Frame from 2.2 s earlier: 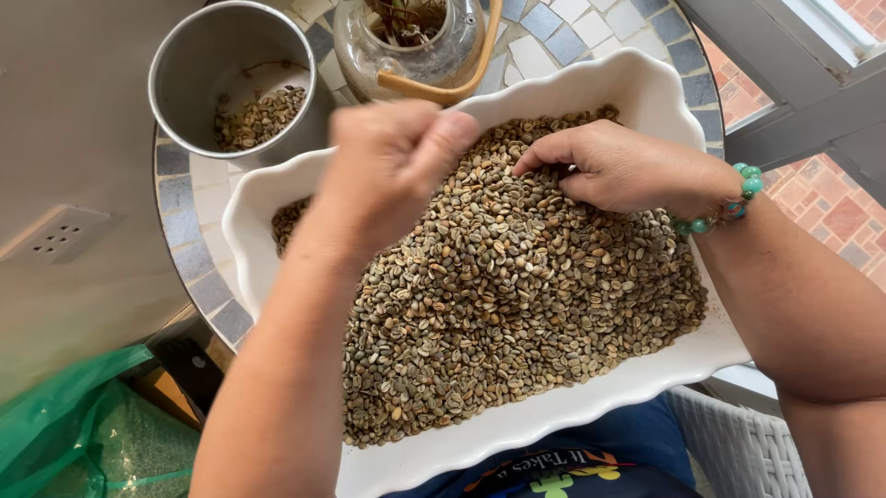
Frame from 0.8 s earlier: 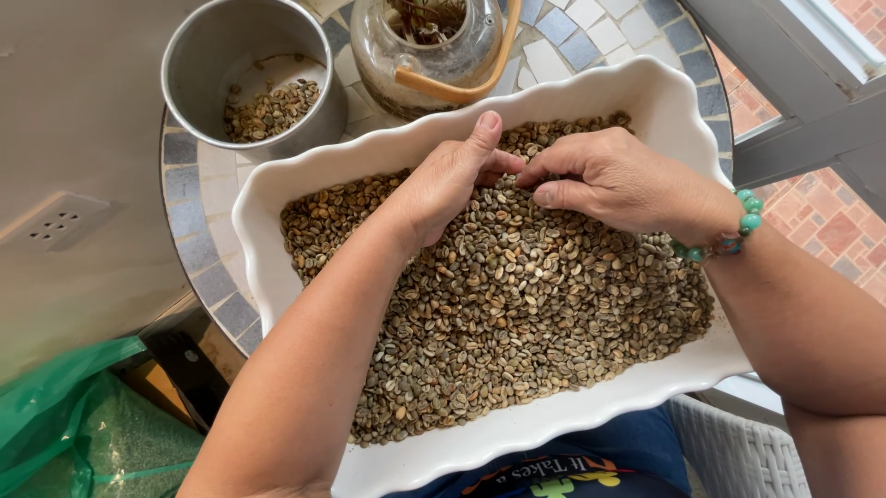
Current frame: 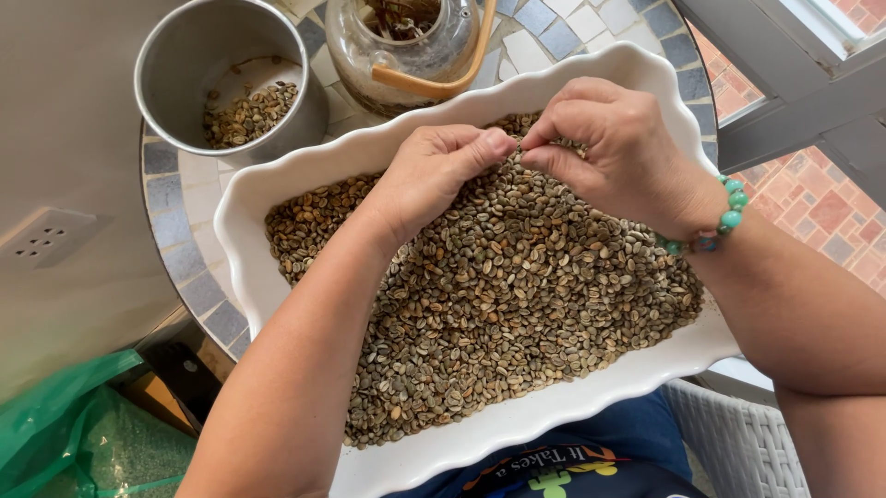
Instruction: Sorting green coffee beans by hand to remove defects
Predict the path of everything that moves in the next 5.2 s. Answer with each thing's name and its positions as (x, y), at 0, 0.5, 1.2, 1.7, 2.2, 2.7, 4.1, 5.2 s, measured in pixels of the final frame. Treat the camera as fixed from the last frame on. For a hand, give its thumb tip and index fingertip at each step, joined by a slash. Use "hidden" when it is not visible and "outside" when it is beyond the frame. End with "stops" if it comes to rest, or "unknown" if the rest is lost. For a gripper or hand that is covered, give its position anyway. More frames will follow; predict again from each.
left hand: (509, 140)/(522, 148) (516, 150)/(504, 168) (254, 76)/(247, 84) (261, 89)/(256, 93) (331, 55)/(308, 91) (496, 128)/(470, 196) (447, 105)/(494, 174) (489, 130)/(509, 158)
right hand: (519, 152)/(532, 147) (513, 170)/(523, 150) (564, 172)/(546, 173) (562, 170)/(542, 157) (560, 171)/(547, 169) (562, 189)/(539, 180) (509, 197)/(503, 194) (511, 152)/(517, 152)

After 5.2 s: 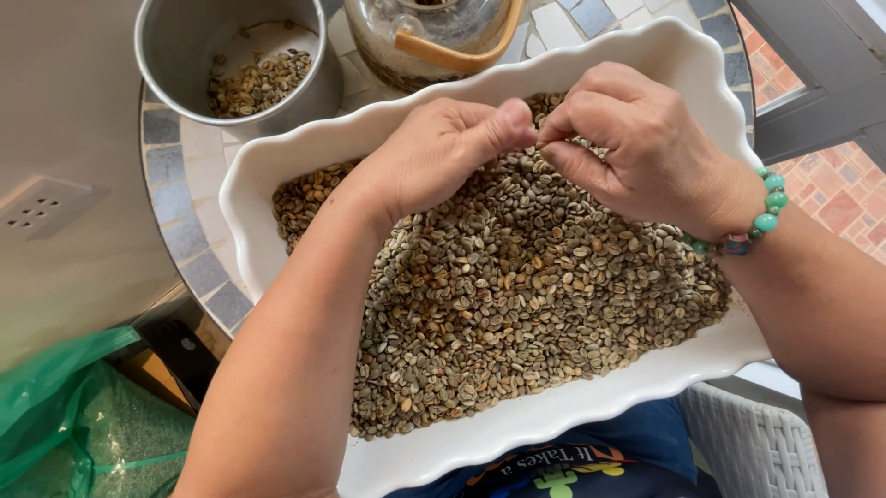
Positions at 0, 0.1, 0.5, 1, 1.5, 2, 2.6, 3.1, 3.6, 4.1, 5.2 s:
left hand: (526, 112)/(539, 144) (547, 140)/(538, 169) (543, 145)/(542, 146) (272, 22)/(279, 36) (273, 59)/(267, 71) (394, 100)/(399, 129) (495, 167)/(521, 171) (507, 168)/(524, 161) (549, 144)/(548, 154) (257, 38)/(267, 48) (516, 108)/(479, 175)
right hand: (543, 138)/(550, 138) (544, 139)/(550, 135) (544, 154)/(554, 142) (579, 157)/(570, 161) (568, 167)/(547, 166) (573, 179)/(557, 177) (551, 189)/(573, 192) (553, 145)/(560, 145) (546, 149)/(547, 132) (585, 134)/(571, 137) (552, 163)/(571, 160)

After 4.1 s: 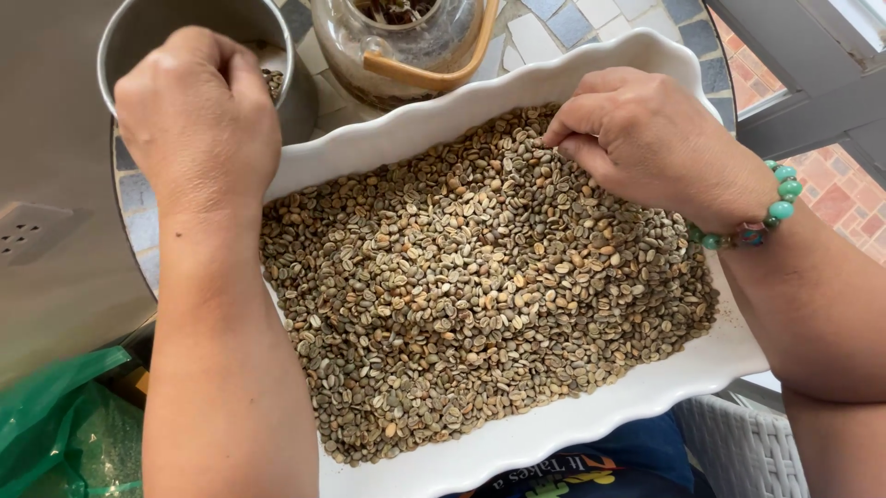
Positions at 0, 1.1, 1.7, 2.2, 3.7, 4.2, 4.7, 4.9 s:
left hand: (232, 55)/(243, 64) (492, 117)/(459, 184) (464, 89)/(501, 168) (458, 86)/(500, 168) (456, 92)/(502, 177) (457, 99)/(506, 177) (495, 161)/(479, 180) (491, 157)/(477, 173)
right hand: (564, 140)/(551, 143) (534, 169)/(552, 165) (582, 355)/(521, 325) (527, 313)/(522, 322) (467, 231)/(463, 224) (477, 190)/(485, 194) (489, 147)/(493, 152) (484, 154)/(492, 153)

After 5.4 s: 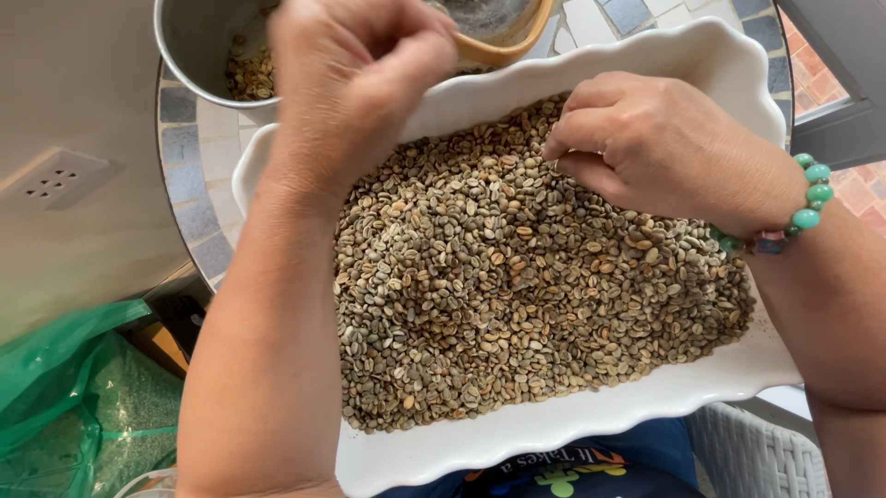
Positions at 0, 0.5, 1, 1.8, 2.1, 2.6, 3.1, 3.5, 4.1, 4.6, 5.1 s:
left hand: (443, 46)/(461, 57) (295, 27)/(284, 49) outside/(328, 46) (503, 152)/(517, 154) (505, 149)/(522, 148) (514, 76)/(520, 134) (472, 49)/(523, 134) (482, 60)/(525, 141) (500, 61)/(531, 140) (566, 167)/(556, 148) (594, 174)/(593, 173)
right hand: (565, 159)/(553, 152) (545, 183)/(542, 179) (529, 202)/(531, 203) (547, 170)/(555, 165) (554, 160)/(576, 158) (590, 227)/(575, 228) (569, 410)/(549, 361) (616, 299)/(590, 320) (583, 200)/(574, 189) (593, 157)/(595, 155) (597, 152)/(598, 151)

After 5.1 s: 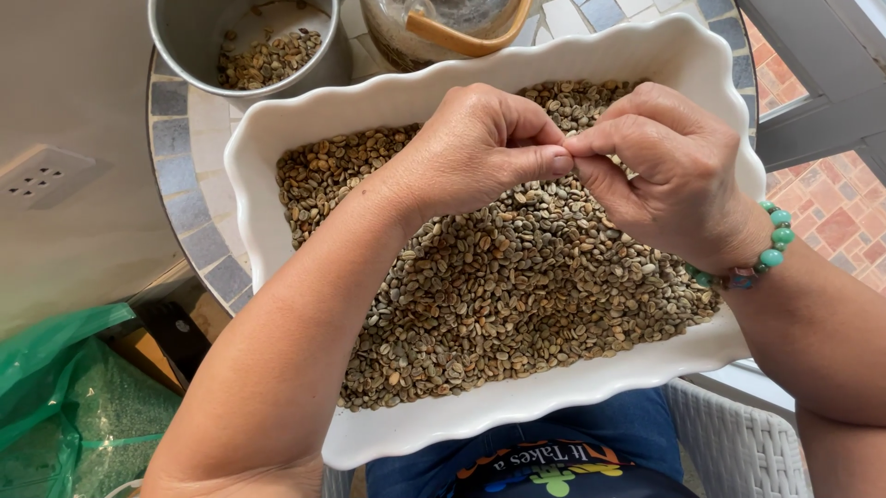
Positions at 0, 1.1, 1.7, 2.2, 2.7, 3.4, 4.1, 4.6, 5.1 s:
left hand: (570, 165)/(570, 165) (275, 37)/(256, 39) (443, 49)/(389, 91) (523, 131)/(473, 156) (520, 81)/(483, 159) (464, 52)/(520, 152) (486, 64)/(517, 149) (524, 172)/(513, 172) (495, 198)/(520, 174)
right hand: (572, 143)/(573, 142) (549, 198)/(554, 193) (517, 281)/(515, 275) (577, 193)/(550, 183) (573, 195)/(531, 169) (545, 148)/(511, 132) (563, 160)/(521, 135) (543, 158)/(523, 161) (529, 169)/(507, 161)

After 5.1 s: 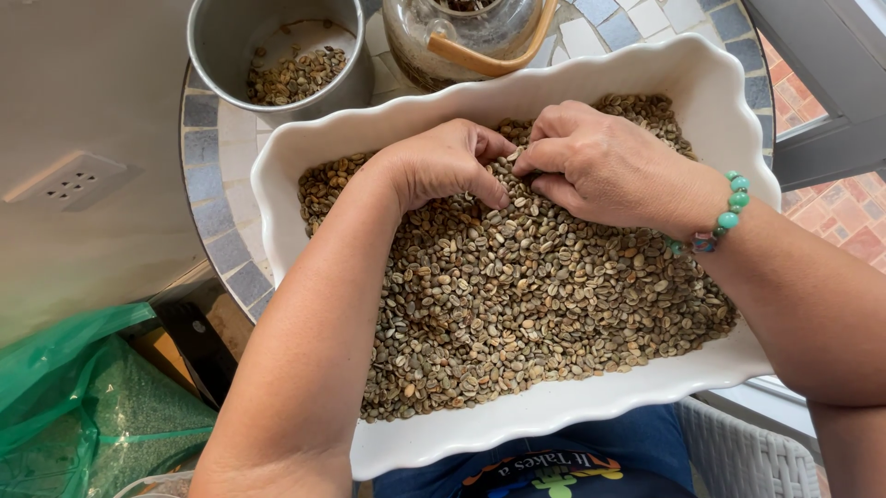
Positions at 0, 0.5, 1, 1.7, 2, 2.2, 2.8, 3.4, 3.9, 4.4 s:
left hand: (502, 206)/(526, 183) (488, 198)/(530, 182) (509, 115)/(520, 133) (495, 89)/(530, 167) (493, 86)/(531, 171) (493, 86)/(527, 168) (522, 114)/(526, 167) (539, 129)/(484, 196) (528, 118)/(506, 193) (521, 119)/(524, 185)
right hand: (535, 179)/(514, 171) (527, 198)/(503, 188) (524, 283)/(522, 273) (532, 204)/(520, 190) (527, 188)/(516, 186) (521, 193)/(515, 193) (532, 169)/(551, 169) (533, 258)/(543, 250) (520, 213)/(532, 220) (504, 247)/(515, 252)

